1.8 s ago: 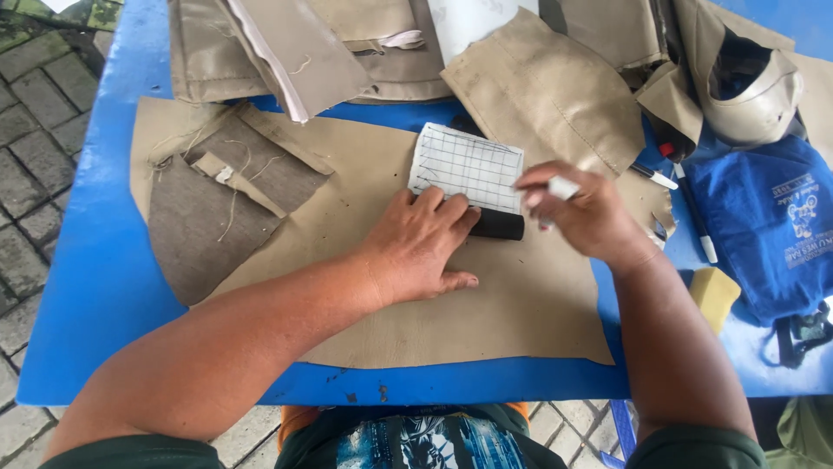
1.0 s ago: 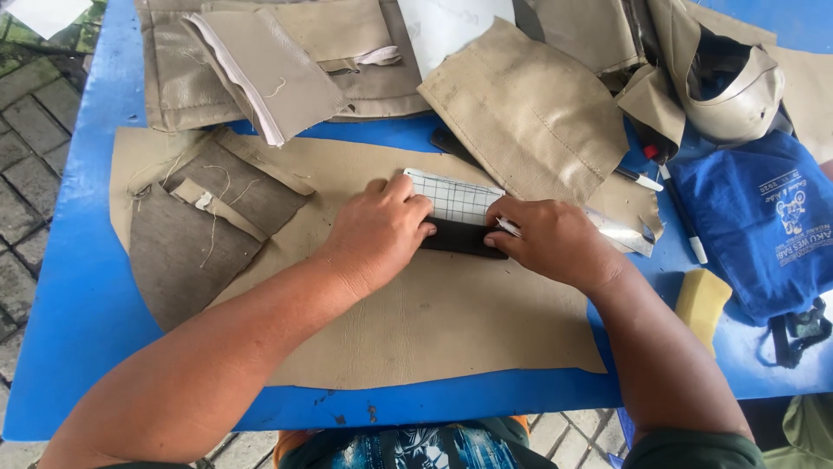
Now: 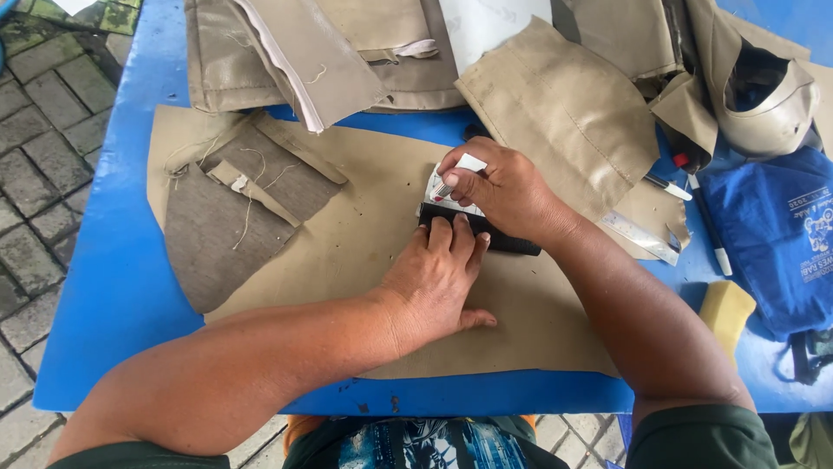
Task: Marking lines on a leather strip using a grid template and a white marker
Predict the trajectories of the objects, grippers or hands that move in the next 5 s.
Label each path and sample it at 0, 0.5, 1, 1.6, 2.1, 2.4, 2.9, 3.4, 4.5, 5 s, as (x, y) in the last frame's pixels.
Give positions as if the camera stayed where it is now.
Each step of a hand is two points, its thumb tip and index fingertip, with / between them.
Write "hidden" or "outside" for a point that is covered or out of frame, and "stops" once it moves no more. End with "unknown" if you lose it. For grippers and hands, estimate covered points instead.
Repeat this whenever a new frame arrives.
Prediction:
black leather sheet with white grid backing: (466, 212) (481, 207) (487, 207) (492, 196) (480, 192) (444, 181) (487, 192) (481, 202) (482, 223) (469, 246)
small white marker tube with red tip: (459, 173) (556, 199) (528, 235) (525, 197) (522, 151) (471, 153) (537, 169) (503, 212) (522, 230) (490, 302)
left hand: (489, 323)/(481, 236) (483, 300)/(478, 224) (467, 264)/(468, 225) (474, 195)/(467, 193) (488, 280)/(482, 211) (485, 278)/(480, 212) (468, 232)/(478, 210) (449, 206)/(460, 197) (465, 213)/(459, 208) (452, 232)/(458, 199)
right hand: (446, 174)/(443, 166) (543, 202)/(537, 198) (500, 254)/(516, 225) (508, 203)/(513, 190) (494, 165)/(499, 146) (446, 172)/(449, 158) (527, 177)/(510, 163) (500, 210)/(498, 202) (501, 244)/(504, 224) (473, 331)/(460, 296)

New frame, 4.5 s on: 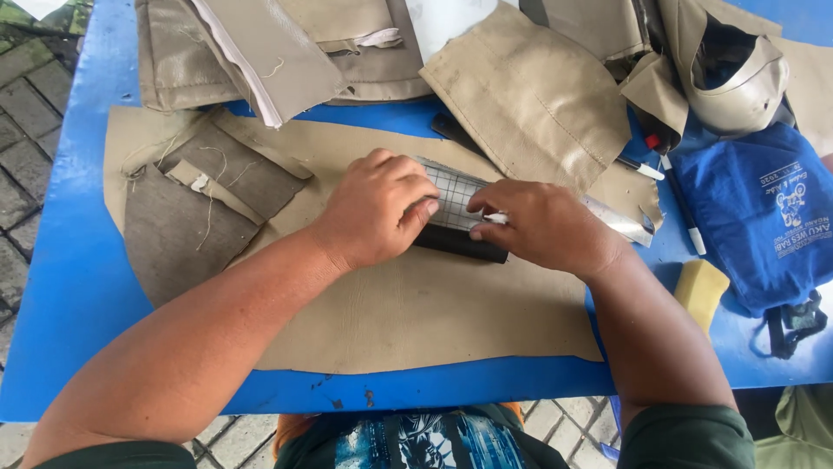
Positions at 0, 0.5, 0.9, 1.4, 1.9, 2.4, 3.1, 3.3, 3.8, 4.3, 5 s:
black leather sheet with white grid backing: (453, 212) (441, 236) (440, 256) (436, 267) (435, 259) (435, 188) (437, 192) (438, 192) (441, 198) (440, 190) (438, 184)
small white marker tube with red tip: (493, 218) (462, 291) (449, 348) (476, 355) (508, 362) (472, 278) (430, 285) (429, 289) (521, 249) (496, 271) (501, 229)
left hand: (435, 203)/(430, 198) (425, 222)/(430, 189) (426, 205)/(449, 172) (422, 198)/(439, 180) (406, 156)/(409, 153) (427, 267)/(422, 246) (392, 309)/(430, 245) (392, 312)/(431, 243) (393, 302)/(436, 241) (410, 296)/(410, 269) (405, 251)/(401, 240)
right hand: (472, 232)/(475, 212) (445, 321)/(433, 287) (459, 349)/(438, 335) (451, 370)/(441, 339) (450, 361)/(450, 315) (484, 267)/(471, 258) (414, 310)/(405, 291) (410, 310)/(402, 295) (512, 280)/(502, 274) (497, 293)/(484, 263) (493, 248)/(489, 232)

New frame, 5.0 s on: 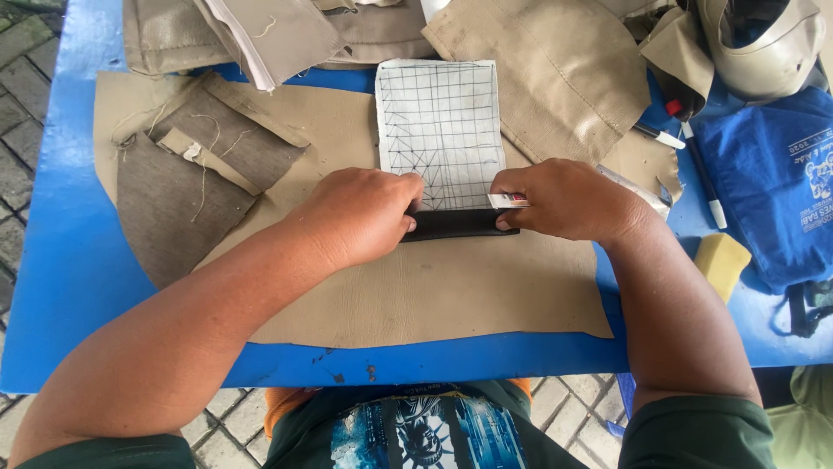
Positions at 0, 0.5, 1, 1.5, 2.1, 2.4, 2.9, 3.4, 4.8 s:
small white marker tube with red tip: (509, 201) (503, 218) (494, 246) (493, 217) (424, 199) (423, 205) (519, 212) (500, 248) (496, 225)
left hand: (408, 224)/(404, 212) (409, 245)/(404, 229) (407, 256)/(422, 244) (469, 349)/(459, 242) (465, 345)/(461, 248) (468, 344)/(461, 248) (468, 335)/(466, 247) (469, 320)/(458, 253) (462, 302)/(452, 221)
right hand: (500, 220)/(496, 204) (500, 234)/(496, 216) (500, 252)/(490, 240) (479, 234)/(488, 242) (410, 222)/(401, 200) (412, 221)/(395, 205) (505, 231)/(492, 220) (486, 277)/(487, 246) (498, 219)/(474, 211)

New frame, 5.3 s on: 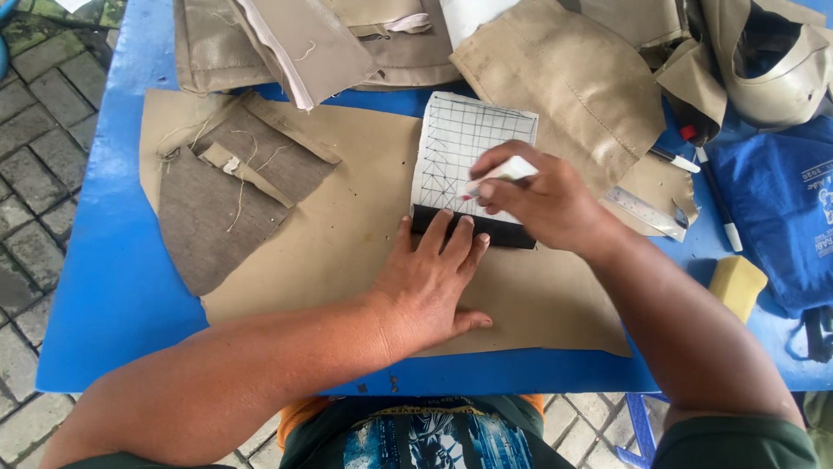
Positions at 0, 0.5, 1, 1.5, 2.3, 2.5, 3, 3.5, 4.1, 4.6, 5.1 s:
black leather sheet with white grid backing: (469, 169) (471, 145) (473, 168) (474, 166) (480, 184) (478, 181) (469, 185) (469, 146) (480, 184) (478, 181) (481, 173)
small white marker tube with red tip: (502, 175) (452, 180) (547, 197) (529, 231) (527, 237) (524, 240) (519, 198) (447, 181) (555, 193) (546, 230) (540, 200)
left hand: (486, 321)/(481, 237) (485, 324)/(481, 239) (484, 304)/(486, 223) (456, 253)/(453, 225) (452, 211)/(436, 215) (488, 276)/(480, 238) (495, 329)/(489, 239) (491, 326)/(486, 239) (488, 303)/(487, 230) (493, 288)/(486, 226) (450, 202)/(451, 183)
right hand: (480, 193)/(478, 170) (438, 198)/(430, 189) (525, 208)/(523, 198) (505, 245)/(508, 222) (522, 227)/(512, 223) (528, 226)/(512, 225) (497, 200)/(483, 178) (431, 191)/(427, 172) (541, 204)/(539, 189) (530, 235)/(520, 223) (529, 207)/(531, 186)

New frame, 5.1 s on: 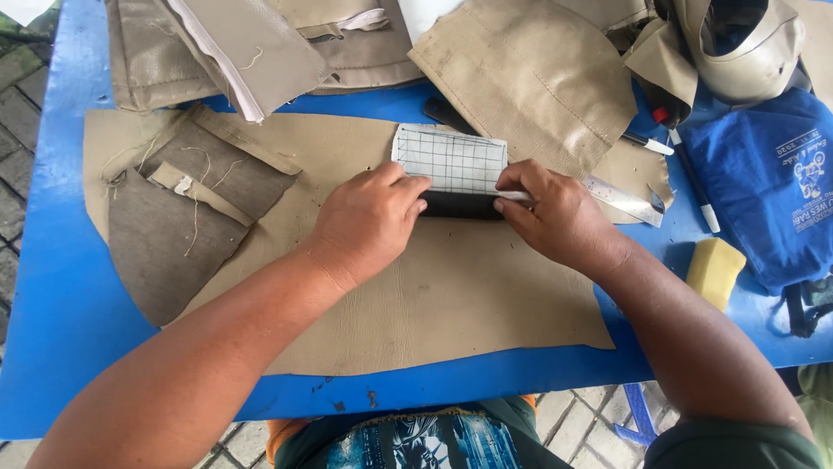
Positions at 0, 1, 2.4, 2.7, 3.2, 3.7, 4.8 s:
black leather sheet with white grid backing: (450, 172) (457, 212) (457, 213) (455, 210) (453, 199) stops
small white marker tube with red tip: (513, 195) hidden (546, 198) (495, 243) (492, 208) (515, 172) (541, 158)
left hand: (420, 205)/(419, 185) (461, 307)/(455, 245) (457, 308)/(453, 246) (440, 268)/(443, 246) (426, 204)/(422, 195) (476, 305)/(456, 217) (466, 300)/(457, 216)
right hand: (502, 204)/(503, 182) (489, 251)/(482, 208) (526, 211)/(522, 198) (477, 256)/(479, 233) (486, 214)/(488, 202) (509, 181)/(492, 171) (520, 165)/(523, 158)

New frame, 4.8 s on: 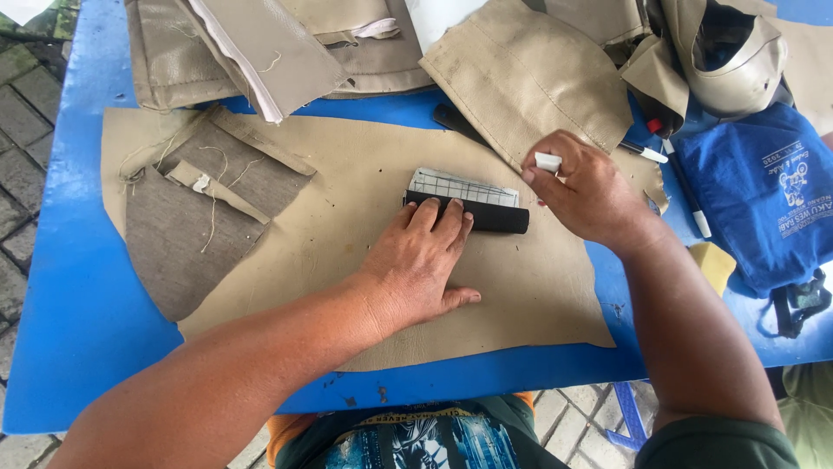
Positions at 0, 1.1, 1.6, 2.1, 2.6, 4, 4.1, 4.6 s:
black leather sheet with white grid backing: (467, 202) (467, 214) (469, 207) (464, 222) (422, 284) (445, 192) stops
small white marker tube with red tip: (547, 163) (527, 222) (542, 201) (515, 249) hidden (522, 274) (525, 273) (444, 278)
left hand: (473, 299)/(465, 218) (448, 273)/(434, 207) (422, 235)/(402, 159) (439, 209)/(443, 161) (426, 216)/(424, 162) (420, 308)/(439, 257) (423, 310)/(440, 256) (381, 293)/(424, 254)
right hand: (527, 169)/(530, 163) (520, 221)/(513, 222) (526, 207)/(520, 192) (477, 265)/(496, 241) (475, 282)/(465, 280) (493, 278)/(475, 270) (503, 271)/(471, 258) (426, 295)/(417, 270)

